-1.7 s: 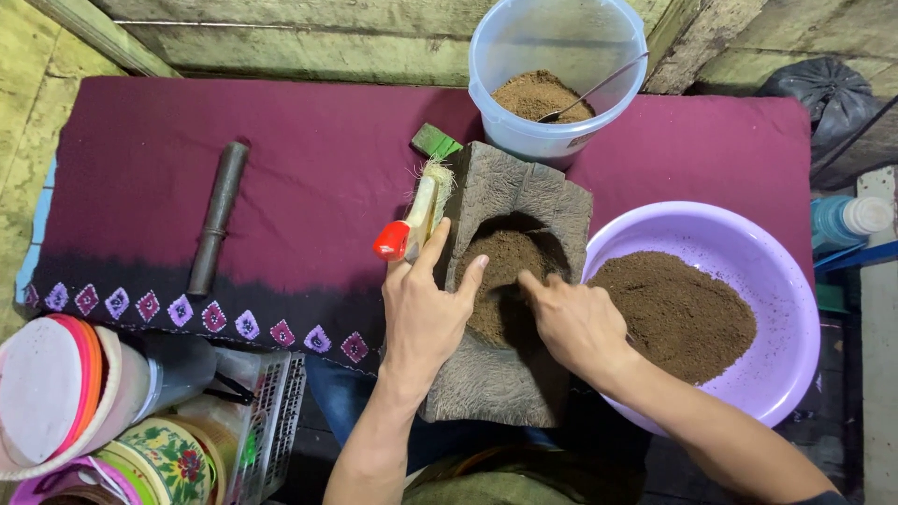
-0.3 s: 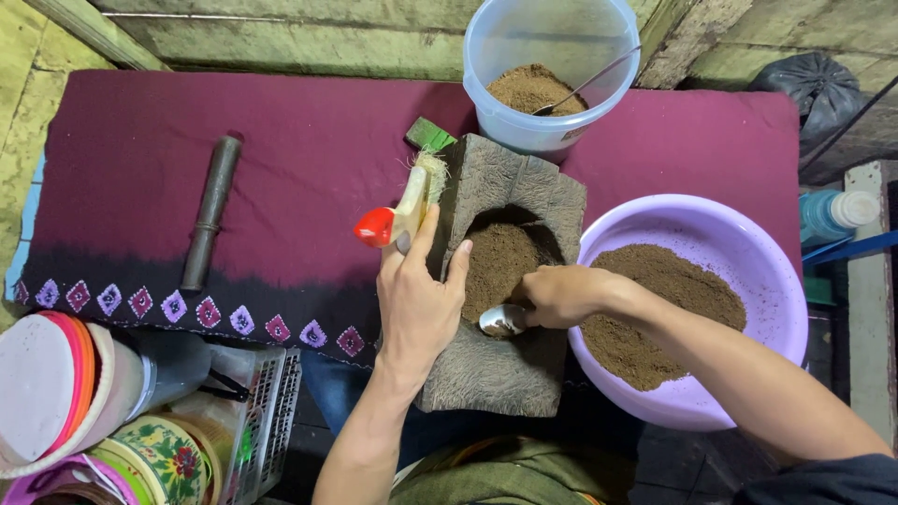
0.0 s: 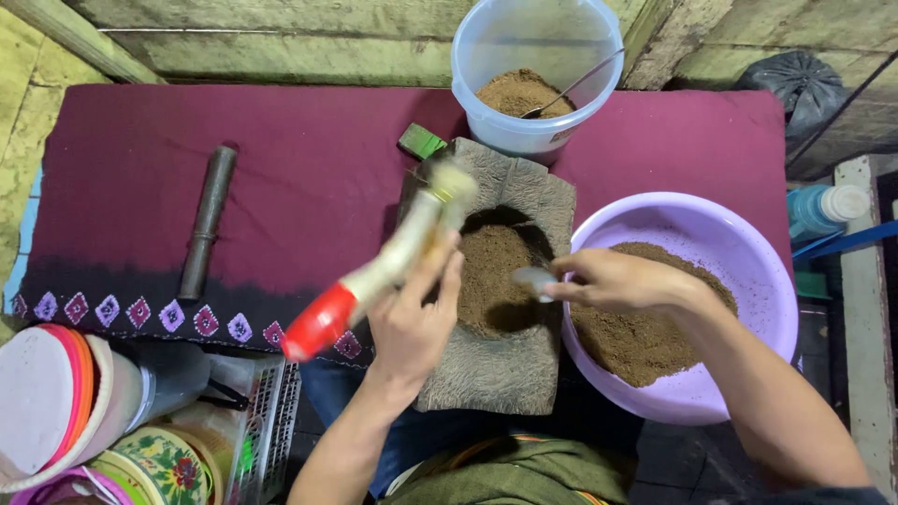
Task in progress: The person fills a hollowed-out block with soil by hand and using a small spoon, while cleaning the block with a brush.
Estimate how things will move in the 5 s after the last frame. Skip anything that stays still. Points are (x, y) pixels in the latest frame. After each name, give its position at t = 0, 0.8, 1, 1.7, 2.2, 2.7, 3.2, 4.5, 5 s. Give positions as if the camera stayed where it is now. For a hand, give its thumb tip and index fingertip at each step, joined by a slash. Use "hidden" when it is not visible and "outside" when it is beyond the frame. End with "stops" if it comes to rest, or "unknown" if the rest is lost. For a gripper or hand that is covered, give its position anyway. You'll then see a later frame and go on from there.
paintbrush with red-tipped handle: (389, 261) (435, 302) (402, 283) (423, 224) (397, 232) (401, 244) stops
small metal spoon: (550, 285) (681, 300) (650, 291) (489, 249) (493, 299) (478, 304) hidden (513, 240) (526, 229)
left hand: (458, 256)/(461, 230) (493, 276)/(483, 240) (470, 266)/(428, 216) (464, 259)/(442, 215) (464, 261)/(425, 218) (431, 257)/(459, 227) (458, 260)/(450, 238) (467, 265)/(454, 241) (466, 261)/(453, 237)
right hand: (547, 287)/(557, 299) (690, 313)/(697, 301) (663, 300)/(660, 284) (509, 261)/(499, 247) (524, 310)/(500, 291) (520, 320)/(493, 300) (515, 303)/(490, 277) (536, 258)/(522, 227) (552, 253)/(544, 226)

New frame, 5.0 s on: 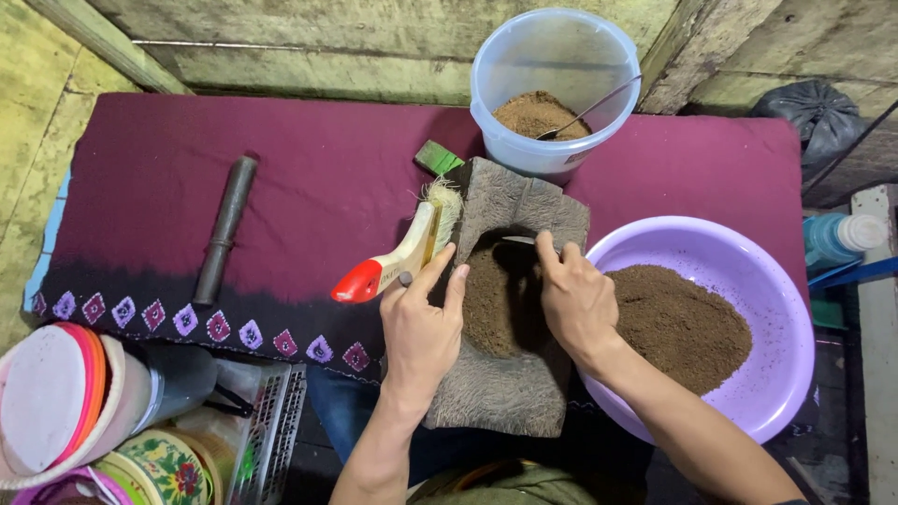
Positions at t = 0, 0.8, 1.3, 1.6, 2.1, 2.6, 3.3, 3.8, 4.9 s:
small metal spoon: (529, 241) (525, 271) (529, 265) (526, 258) (527, 260) (538, 261) (535, 270) (528, 273) (525, 270)
right hand: (553, 265)/(546, 238) (541, 290)/(533, 266) (553, 285)/(540, 261) (550, 277)/(535, 254) (550, 276)/(536, 256) (560, 275)/(550, 248) (543, 293)/(532, 266) (536, 283)/(523, 267) (544, 277)/(525, 260)

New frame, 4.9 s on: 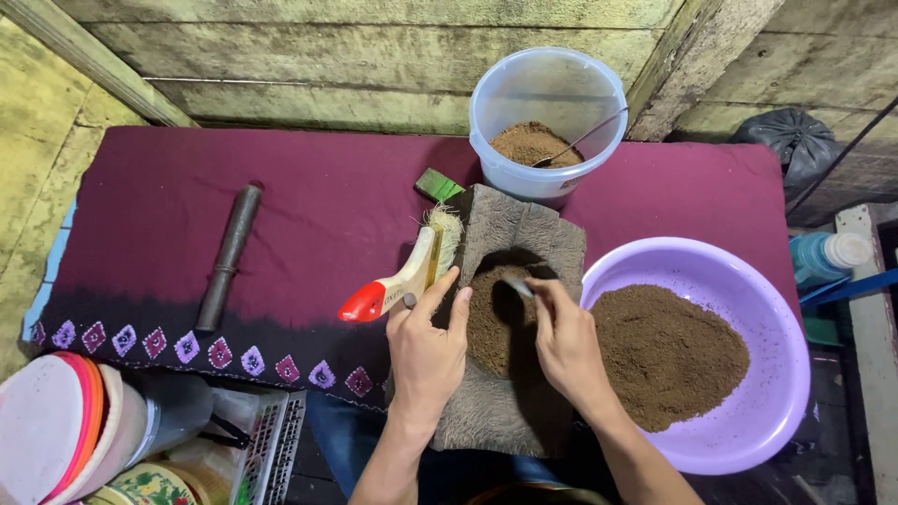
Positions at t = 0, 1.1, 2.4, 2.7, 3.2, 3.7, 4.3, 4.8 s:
small metal spoon: (523, 289) (524, 278) (515, 290) (518, 291) (501, 289) (504, 278) (497, 294) (492, 291)
right hand: (543, 296)/(524, 280) (538, 287)/(527, 269) (528, 298)/(513, 284) (534, 299)/(516, 287) (515, 300)/(501, 286) (513, 287)/(501, 273) (514, 309)/(497, 291) (512, 312)/(497, 290)

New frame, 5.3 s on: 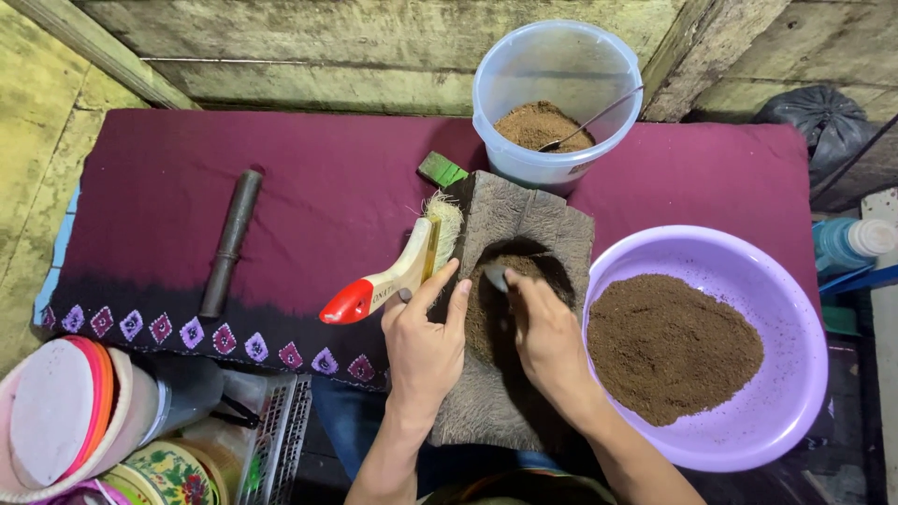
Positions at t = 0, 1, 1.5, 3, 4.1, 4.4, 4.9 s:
small metal spoon: (501, 281) (526, 275) (513, 275) (526, 291) (519, 292) (533, 279) (525, 272)
right hand: (520, 305)/(508, 273) (533, 287)/(530, 272) (522, 288)/(516, 272) (540, 311)/(530, 289) (527, 308)/(526, 294) (539, 287)/(537, 271) (532, 281)/(528, 265)

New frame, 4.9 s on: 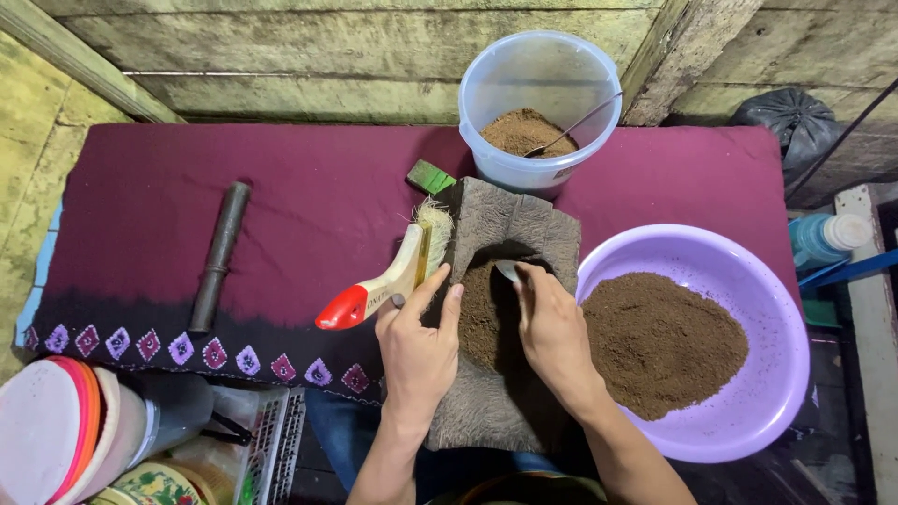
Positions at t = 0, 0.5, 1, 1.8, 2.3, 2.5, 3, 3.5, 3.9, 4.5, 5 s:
small metal spoon: (512, 275) (527, 279) (505, 293) (501, 291) (506, 300) (501, 296) (490, 286) (487, 271) (485, 260) (482, 269) hidden
right hand: (519, 283)/(516, 268) (534, 291)/(535, 275) (514, 308)/(513, 294) (513, 302)/(503, 279) (523, 312)/(509, 294) (522, 283)/(500, 267) (522, 301)/(507, 279) (518, 290)/(500, 272) (517, 274)/(499, 254) (515, 286)/(493, 263) (510, 299)/(487, 286)

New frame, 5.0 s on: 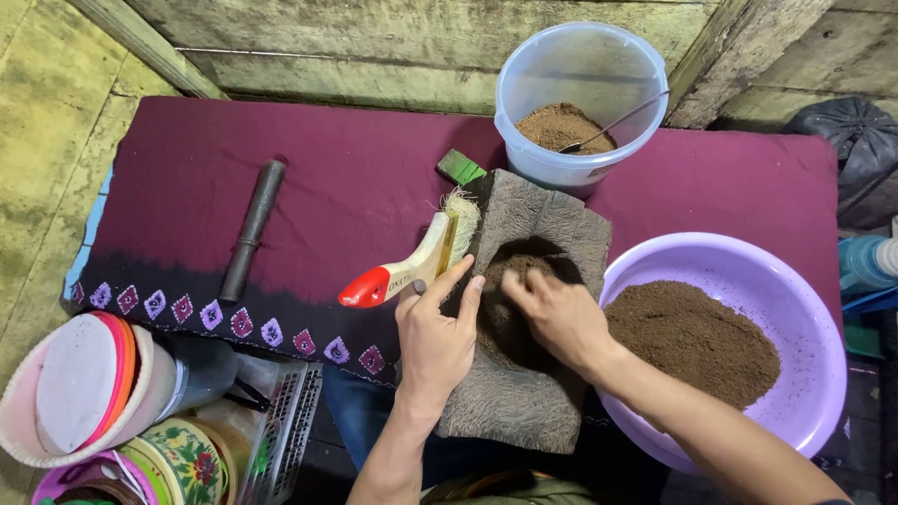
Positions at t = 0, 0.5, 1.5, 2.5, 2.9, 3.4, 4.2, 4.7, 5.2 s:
paintbrush with red-tipped handle: (421, 258) (422, 257) (427, 255) (420, 264) (487, 351) (575, 347) (449, 335) (436, 294) (429, 286)
small metal spoon: hidden hidden (608, 304) hidden hidden (653, 311) (611, 297) (630, 379) (548, 273)
left hand: (486, 275)/(480, 250) (486, 274)/(479, 250) (486, 272)/(477, 247) (482, 275)/(477, 253) (493, 412)/(510, 406) (510, 385)/(525, 396) (475, 300)/(505, 294) (493, 293)/(482, 266) (485, 300)/(482, 282)
right hand: (533, 298)/(512, 282) (534, 301)/(504, 282) (568, 284)/(558, 277) (554, 337)/(554, 341) (557, 347)/(574, 361) (651, 317)/(685, 334) (635, 305)/(610, 290) (606, 362)/(587, 338) (578, 293)/(565, 275)

